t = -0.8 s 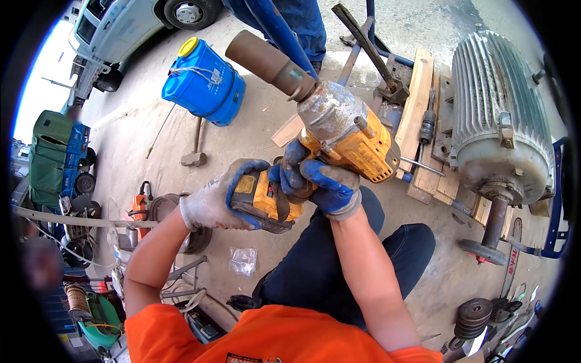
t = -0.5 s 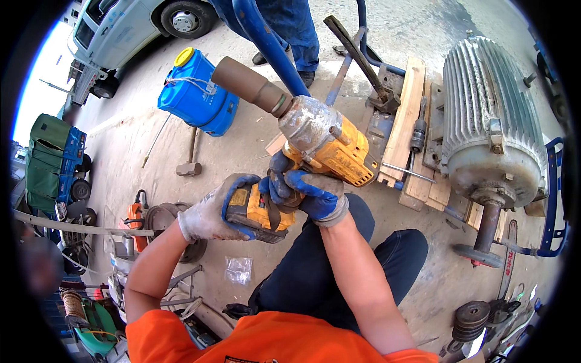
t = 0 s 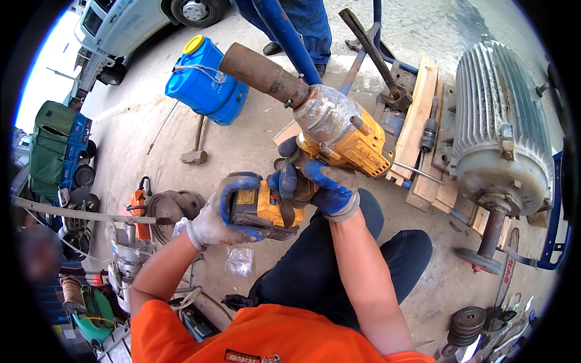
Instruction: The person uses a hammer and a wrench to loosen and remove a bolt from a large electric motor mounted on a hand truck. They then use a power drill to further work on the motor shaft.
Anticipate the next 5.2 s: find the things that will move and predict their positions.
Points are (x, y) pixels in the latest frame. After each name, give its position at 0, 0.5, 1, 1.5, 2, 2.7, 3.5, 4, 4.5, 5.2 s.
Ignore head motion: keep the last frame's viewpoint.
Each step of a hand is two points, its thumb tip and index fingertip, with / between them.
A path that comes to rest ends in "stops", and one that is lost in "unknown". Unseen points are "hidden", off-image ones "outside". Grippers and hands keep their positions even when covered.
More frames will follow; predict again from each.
yellow cordless impact wrench with strap: (313, 152) (302, 140) (285, 147) (288, 152) (288, 150) (285, 141) (273, 145) (232, 149) (223, 158) (294, 210)
left hand: (255, 240)/(254, 180) (249, 224)/(241, 187) (233, 233)/(226, 199) (251, 241)/(241, 182) (261, 249)/(273, 195) (251, 220)/(233, 164) (251, 199)/(249, 162) (226, 186)/(249, 181) (209, 189)/(216, 176) (267, 227)/(253, 203)
right hand: (308, 165)/(286, 141) (289, 150)/(278, 139) (265, 172)/(255, 161) (276, 170)/(263, 162) (269, 174)/(269, 157) (269, 150)/(267, 145) (249, 152)/(261, 142) (246, 143)/(249, 122) (237, 127)/(236, 114) (283, 212)/(283, 211)

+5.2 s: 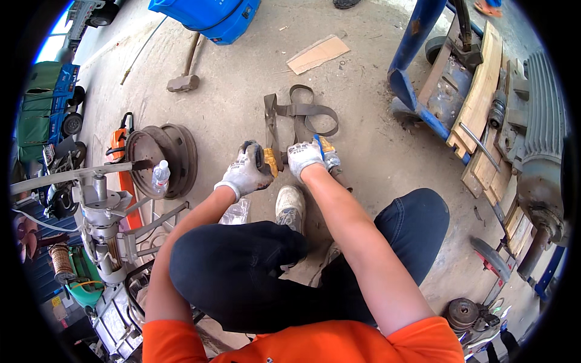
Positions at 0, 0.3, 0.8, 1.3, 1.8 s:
left hand: (271, 178)/(255, 143) (281, 175)/(265, 149) (280, 175)/(272, 157) (284, 176)/(274, 161) (285, 180)/(274, 164)
right hand: (293, 158)/(293, 155) (306, 162)/(305, 159) (297, 163)/(299, 162) (301, 165)/(303, 167) (304, 169)/(305, 167)

